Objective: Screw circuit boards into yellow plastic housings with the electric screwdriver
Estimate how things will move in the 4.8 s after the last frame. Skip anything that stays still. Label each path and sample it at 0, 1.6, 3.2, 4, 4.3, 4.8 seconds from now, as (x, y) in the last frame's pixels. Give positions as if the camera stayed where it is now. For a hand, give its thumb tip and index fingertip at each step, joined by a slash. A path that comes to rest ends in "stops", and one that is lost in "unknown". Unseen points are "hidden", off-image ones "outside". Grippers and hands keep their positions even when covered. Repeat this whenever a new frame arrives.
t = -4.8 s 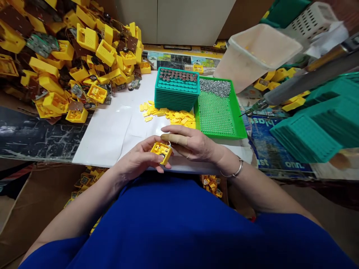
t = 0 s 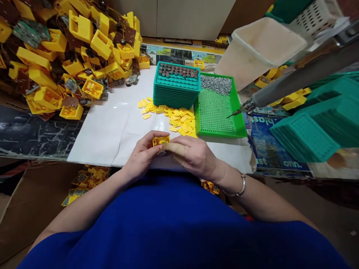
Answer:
yellow plastic housing: (161, 142) (166, 145) (174, 147) (191, 145) stops
grey electric screwdriver: (300, 81) (300, 81) hidden (315, 71) (314, 70) (312, 85)
small green and brown circuit board: hidden (165, 145) (174, 147) (191, 145) stops
left hand: (167, 146)/(168, 137) (161, 145)/(168, 136) (176, 146)/(178, 137) (194, 143)/(195, 139) stops
right hand: (169, 152)/(161, 149) (168, 142)/(158, 136) unknown

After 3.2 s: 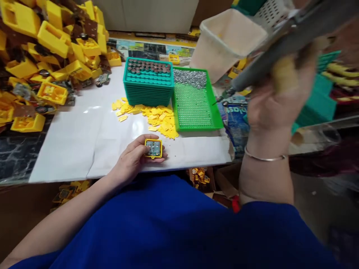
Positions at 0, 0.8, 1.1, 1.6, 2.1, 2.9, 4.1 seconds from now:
yellow plastic housing: (154, 149) (172, 144) (172, 145) (173, 145) (173, 145) (155, 145) (137, 142)
grey electric screwdriver: hidden (270, 62) (269, 61) (267, 76) (265, 95) (317, 46) (317, 46)
small green and brown circuit board: (154, 149) (172, 144) (172, 145) (173, 145) (173, 145) hidden hidden
left hand: (155, 148)/(158, 138) (174, 143)/(176, 138) (173, 143)/(175, 137) (174, 145)/(175, 138) (175, 143)/(177, 138) (161, 141)/(159, 138) (151, 149)/(139, 132)

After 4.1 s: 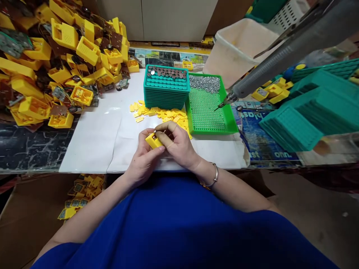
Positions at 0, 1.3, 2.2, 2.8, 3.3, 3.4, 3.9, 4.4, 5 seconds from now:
yellow plastic housing: (154, 140) (153, 139) (151, 150) (157, 151) (162, 147) (161, 147) (174, 149) (180, 144) (180, 144)
grey electric screwdriver: (286, 58) (286, 58) (286, 58) (286, 58) (286, 58) (286, 58) (296, 36) (283, 71) (285, 67)
small yellow battery cover: hidden hidden (168, 128) (164, 146) (163, 145) (162, 144) (174, 144) (180, 139) (180, 138)
left hand: (167, 147)/(155, 131) (161, 146)/(154, 131) (154, 146)/(155, 142) (161, 145)/(162, 142) (167, 151)/(168, 140) (166, 149)/(170, 141) (173, 147)/(180, 140) (191, 139)/(187, 141) (190, 138)/(186, 140)
right hand: (157, 134)/(156, 133) (159, 135)/(158, 137) (168, 129)/(170, 132) (166, 154)/(165, 153) (167, 147)/(165, 143) (166, 149)/(164, 144) (271, 59)/(280, 32) (235, 83)/(216, 101) (231, 87)/(217, 101)

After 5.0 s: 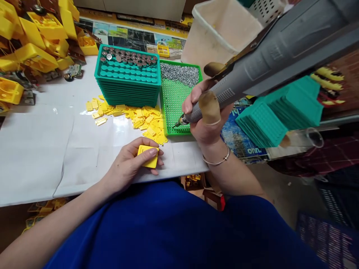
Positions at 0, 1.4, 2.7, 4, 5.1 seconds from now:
grey electric screwdriver: (264, 64) (236, 105) (252, 91) stops
yellow plastic housing: hidden hidden (78, 154) (114, 162) (126, 155)
small green and brown circuit board: hidden hidden (46, 153) (116, 140) hidden
left hand: (159, 150)/(157, 150) (154, 149)/(155, 149) (84, 164)/(82, 166) (118, 173)/(114, 166) (135, 166)/(126, 147)
right hand: (202, 87)/(189, 102) (141, 126)/(148, 125) (165, 146)/(165, 140) (141, 157)/(141, 152) (134, 158)/(134, 159)

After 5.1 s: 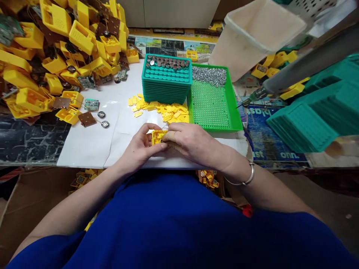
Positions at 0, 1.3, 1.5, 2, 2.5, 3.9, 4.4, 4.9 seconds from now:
grey electric screwdriver: (309, 66) (309, 66) (309, 66) (309, 66) (309, 66) (331, 41) (335, 39) (325, 49)
yellow plastic housing: (159, 138) (153, 135) (152, 135) (150, 138) (153, 142) (169, 141) (183, 140) (183, 139)
small green and brown circuit board: hidden hidden hidden (158, 155) (154, 146) (169, 141) (184, 139) (184, 138)
left hand: (168, 146)/(160, 132) (158, 141)/(160, 128) (158, 138)/(159, 127) (155, 138)/(155, 128) (158, 142)/(160, 133) (170, 141)/(173, 131) (185, 139)/(187, 132) (184, 137)/(186, 131)
right hand: (166, 142)/(164, 144) (162, 152)/(145, 139) (163, 155)/(144, 146) (161, 157)/(153, 151) (161, 146)/(152, 139) (339, 36)/(324, 35) (241, 77)/(227, 87) (239, 80)/(220, 93)

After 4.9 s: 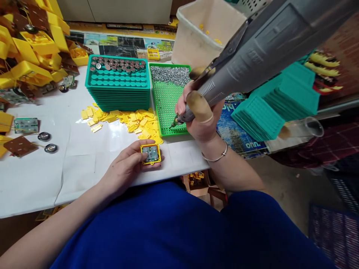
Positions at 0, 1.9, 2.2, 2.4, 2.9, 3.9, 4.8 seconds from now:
grey electric screwdriver: (258, 56) (289, 58) (346, 11) stops
yellow plastic housing: (150, 154) (145, 156) (117, 158) (116, 163) (120, 160) (110, 168) (113, 161)
left hand: (150, 153)/(154, 143) (145, 156)/(147, 145) (121, 157)/(122, 151) (118, 162)/(126, 152) (116, 160)/(124, 148) (104, 171)/(109, 154) (125, 170)/(117, 150)

